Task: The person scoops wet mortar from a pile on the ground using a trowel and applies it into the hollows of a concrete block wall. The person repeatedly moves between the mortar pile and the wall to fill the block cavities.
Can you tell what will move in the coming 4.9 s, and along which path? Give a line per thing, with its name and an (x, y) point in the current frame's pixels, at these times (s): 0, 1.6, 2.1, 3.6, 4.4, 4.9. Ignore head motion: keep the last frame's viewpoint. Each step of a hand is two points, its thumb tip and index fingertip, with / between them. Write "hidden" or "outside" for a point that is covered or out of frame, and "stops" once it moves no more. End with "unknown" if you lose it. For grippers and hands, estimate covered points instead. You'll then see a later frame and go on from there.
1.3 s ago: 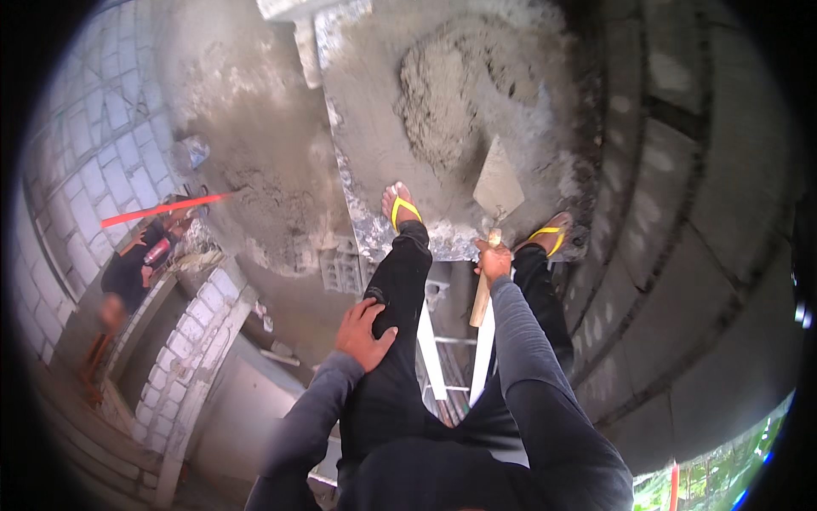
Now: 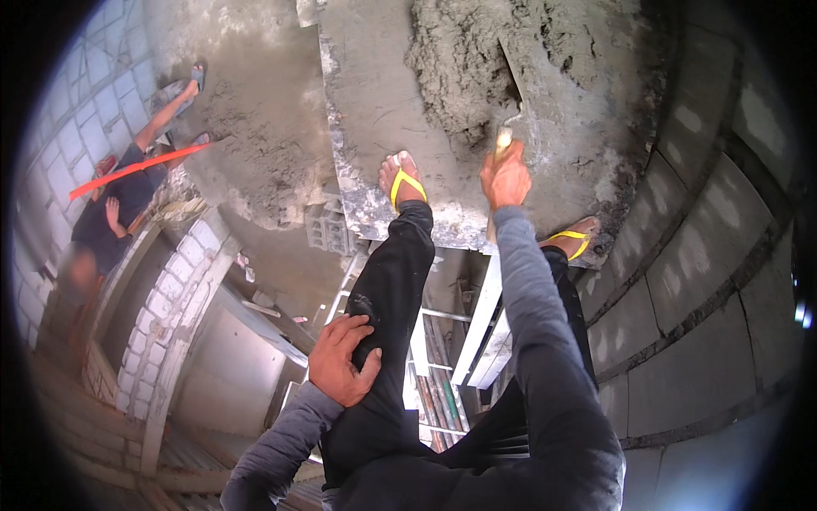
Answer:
wooden-handled masonry trowel: (513, 120) outside outside hidden (617, 388) (481, 157)
left hand: (374, 354)/(370, 332) (347, 363)/(329, 336) (315, 366)/(310, 346) (293, 386)/(293, 364) (386, 391)/(372, 360) (375, 375)/(366, 346)
right hand: (488, 154)/(509, 150) outside outside unknown

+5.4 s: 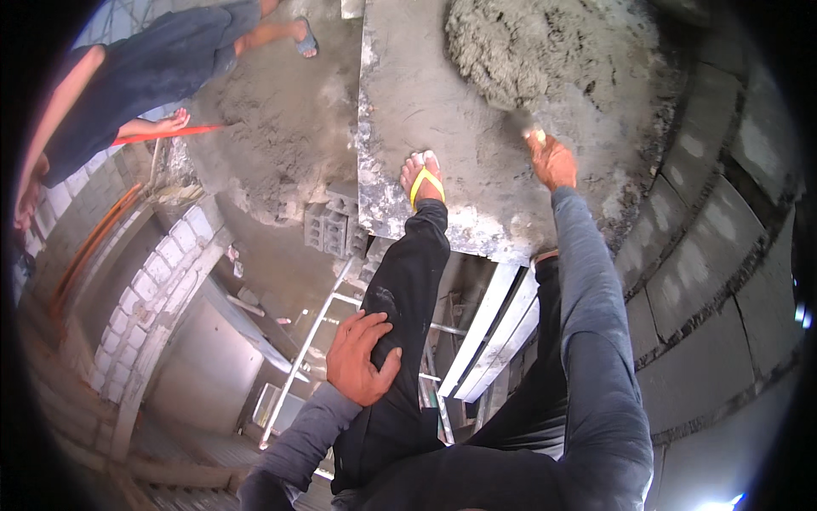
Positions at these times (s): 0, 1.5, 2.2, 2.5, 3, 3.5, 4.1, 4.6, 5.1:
wooden-handled masonry trowel: (527, 121) outside outside outside outside outside outside outside outside
left hand: (395, 353)/(388, 328) (394, 362)/(386, 324) (415, 428)/(401, 343) (352, 344)/(347, 303) (397, 387)/(391, 335) (366, 386)/(356, 338) (380, 389)/(372, 337) (345, 369)/(339, 333) (341, 386)/(332, 354)
right hand: (527, 135)/(542, 146) outside outside outside outside outside outside outside outside

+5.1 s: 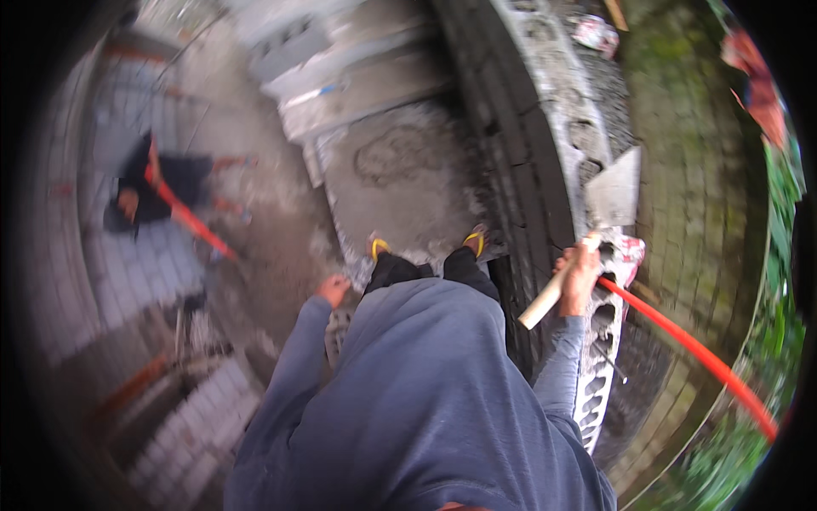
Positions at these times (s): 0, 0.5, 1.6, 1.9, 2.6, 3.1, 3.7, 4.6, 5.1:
wooden-handled masonry trowel: (596, 231) (450, 210) (447, 232) (408, 197) (414, 191) (408, 184) (394, 177) (582, 285) (619, 319)
left hand: (348, 283)/(344, 281) (385, 293)/(376, 284) (370, 274)/(366, 266) (364, 275)/(361, 267) (361, 272)/(359, 264) (363, 272)/(360, 265) (371, 277)/(367, 271) (329, 247)/(325, 246) (362, 202)/(359, 196)
right hand: (584, 240)/(579, 245) (453, 230)/(454, 231) (435, 246)/(439, 246) (401, 207)/(403, 212) (407, 209)/(417, 205) (402, 194)/(405, 199) (390, 195)/(394, 196) (566, 316)/(570, 315) (600, 342)/(607, 345)

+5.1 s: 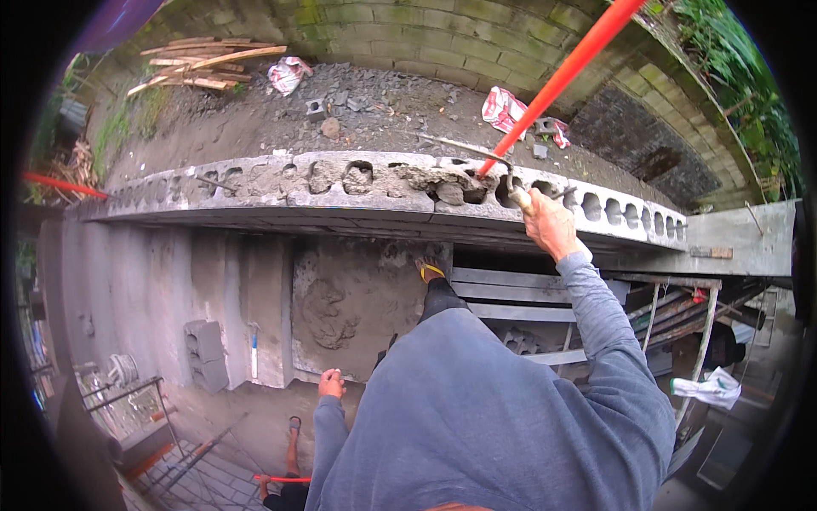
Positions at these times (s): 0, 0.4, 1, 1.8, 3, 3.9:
wooden-handled masonry trowel: (509, 183) (508, 204) (434, 209) (443, 210) (537, 244) (536, 223)
left hand: (338, 369)/(335, 368) (346, 374)/(343, 372) (350, 373)/(347, 372) (345, 378)/(342, 377) (344, 350)/(342, 348) (350, 368)/(347, 366)
right hand: (526, 212)/(533, 204) (504, 236)/(519, 229) (433, 243)/(436, 245) (435, 222)/(436, 235) (548, 258)/(555, 266) (546, 230)/(533, 250)

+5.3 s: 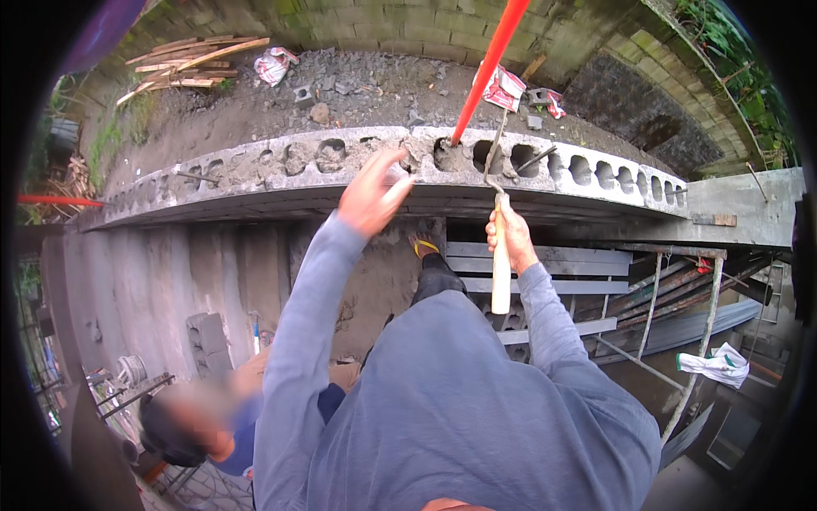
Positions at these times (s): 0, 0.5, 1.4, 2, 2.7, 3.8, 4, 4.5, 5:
wooden-handled masonry trowel: (495, 187) (505, 215) (504, 196) (507, 205) (506, 206) (495, 183) (523, 191) (536, 192) (512, 214)
orange conduit pipe: (485, 72) (457, 62) (505, 73) (468, 67) (482, 68) (463, 55) (467, 63) (489, 63) (489, 63)
left hand: (409, 180)/(402, 153) (462, 103)/(454, 97) (487, 112)/(476, 106) (470, 102)/(462, 97) (472, 121)/(469, 116) (465, 105)/(462, 89) (463, 109)/(460, 87) (394, 177)/(381, 152) (374, 409)/(367, 396)
right hand: (507, 199)/(493, 218) (512, 233)/(502, 249) (515, 215)/(506, 232) (518, 220)/(508, 239) (516, 220)/(507, 239) (508, 195)/(493, 214) (534, 205)/(520, 226) (548, 206)/(549, 226) (514, 236)/(520, 243)

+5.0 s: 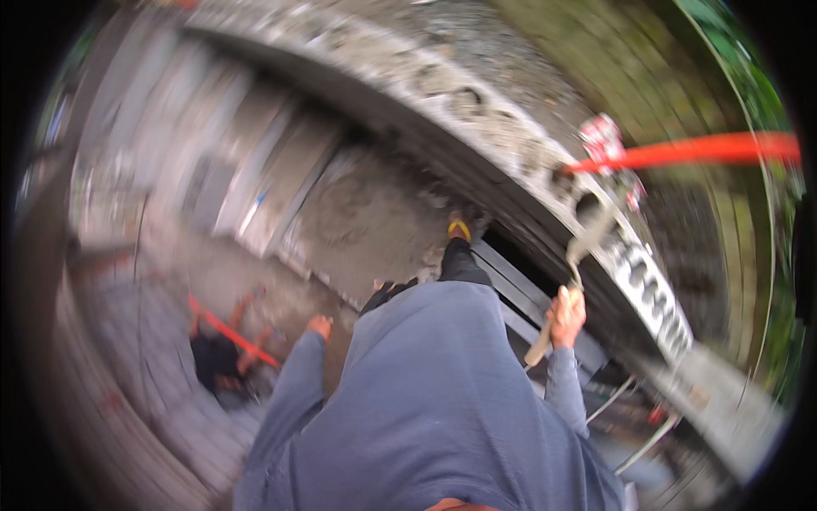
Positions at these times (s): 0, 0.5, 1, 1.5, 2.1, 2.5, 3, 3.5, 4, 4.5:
wooden-handled masonry trowel: (574, 270) (457, 216) (409, 215) (371, 185) (406, 228) (364, 226) (358, 229) (500, 267) (649, 351) (649, 275)
left hand: (327, 339)/(328, 323) (369, 297)/(368, 295) (393, 328)/(384, 326) (387, 321)/(379, 317) (375, 316)/(368, 310) (379, 320)/(372, 314) (373, 317)/(365, 312) (295, 292)/(292, 292) (316, 275)/(313, 275) (312, 233)/(310, 232)
right hand: (564, 288)/(562, 296) (474, 243)/(489, 238) (420, 235)/(427, 233) (377, 193)/(377, 185) (409, 242)/(415, 243) (371, 240)/(373, 238) (371, 253)/(374, 247) (503, 319)/(512, 314) (633, 397)/(638, 394) (650, 309)/(657, 302)

